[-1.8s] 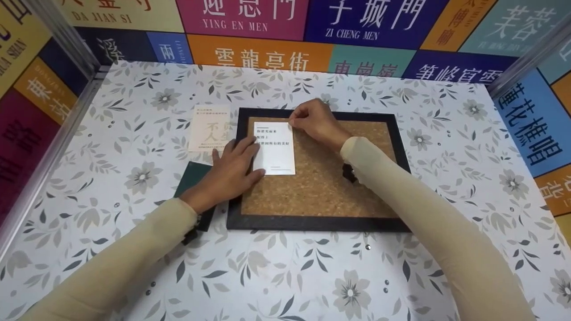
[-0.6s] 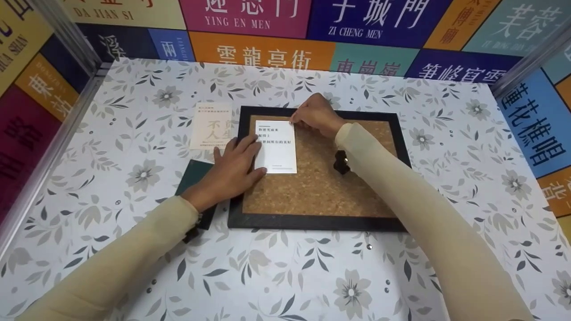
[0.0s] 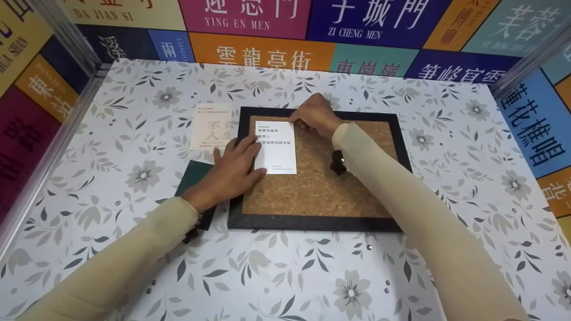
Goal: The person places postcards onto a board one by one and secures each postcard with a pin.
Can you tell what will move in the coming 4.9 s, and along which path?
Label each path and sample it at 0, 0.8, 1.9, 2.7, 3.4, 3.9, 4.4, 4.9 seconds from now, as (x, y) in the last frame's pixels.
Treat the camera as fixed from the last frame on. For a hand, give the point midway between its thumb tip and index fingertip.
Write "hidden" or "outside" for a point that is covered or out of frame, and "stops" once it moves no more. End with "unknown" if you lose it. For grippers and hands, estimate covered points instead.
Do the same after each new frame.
left hand: (270, 152) (270, 152) (270, 152) (269, 152) (269, 152) (254, 150) (228, 159) (228, 168)

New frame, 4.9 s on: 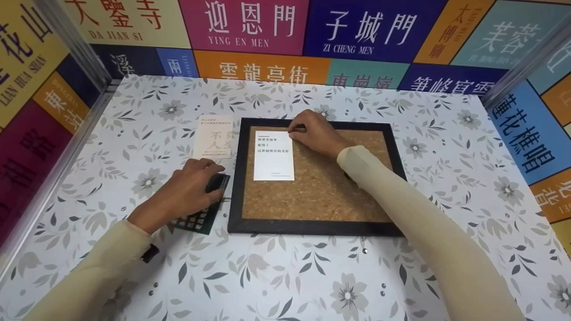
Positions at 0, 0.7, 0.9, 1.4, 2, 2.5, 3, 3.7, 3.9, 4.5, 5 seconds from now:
dark green postcard: (201, 202) (201, 202) (199, 200) (198, 201) (198, 198) (196, 198) (198, 191) (197, 174) (195, 175) (198, 172) (208, 173)
left hand: (229, 175) (226, 185) (222, 185) (212, 184) (210, 181) (207, 181) (208, 172) (198, 155) (198, 156) (199, 151) (212, 151)

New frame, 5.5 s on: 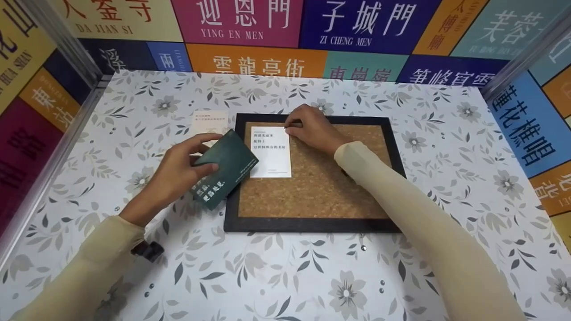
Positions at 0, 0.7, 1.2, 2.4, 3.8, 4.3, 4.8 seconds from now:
dark green postcard: (220, 169) (246, 170) (265, 174) (304, 187) (313, 195) stops
left hand: (226, 148) (255, 150) (274, 153) (315, 167) (326, 177) (322, 179) (313, 179)

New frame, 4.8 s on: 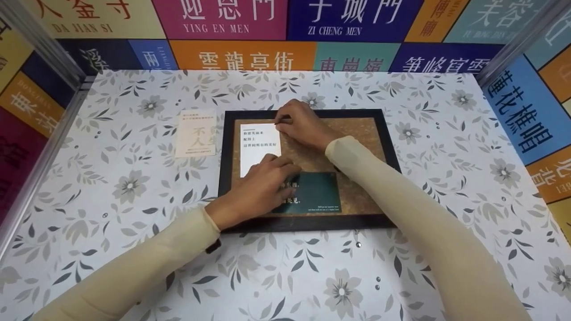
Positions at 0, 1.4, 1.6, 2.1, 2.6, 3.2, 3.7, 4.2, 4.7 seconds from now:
left hand: (305, 176) (291, 192) (292, 193) stops
right hand: (281, 122) (280, 123) (280, 123) (280, 123) (280, 123) (281, 119) (294, 120) (303, 131) (311, 148)

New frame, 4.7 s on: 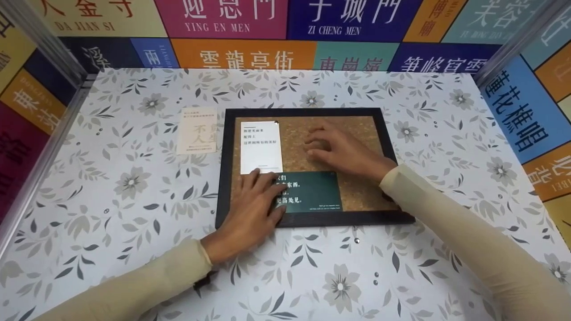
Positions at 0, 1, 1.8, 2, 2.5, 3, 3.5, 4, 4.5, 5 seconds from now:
small metal pushpin: (356, 228) (356, 228) (356, 228) hidden hidden hidden (355, 228) (352, 224) (345, 209) (338, 192)
right hand: (310, 145) (324, 177) (340, 208) (345, 214) (357, 227) (361, 228) (362, 222) (357, 219) (350, 202) (343, 189)

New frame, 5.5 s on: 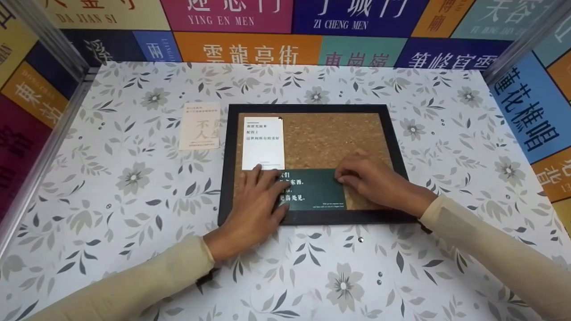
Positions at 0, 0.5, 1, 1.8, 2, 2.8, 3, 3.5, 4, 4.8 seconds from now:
left hand: (295, 191) (295, 191) (295, 191) (295, 191) (295, 191) (295, 190) (294, 190) (294, 190) (291, 186) (241, 142)

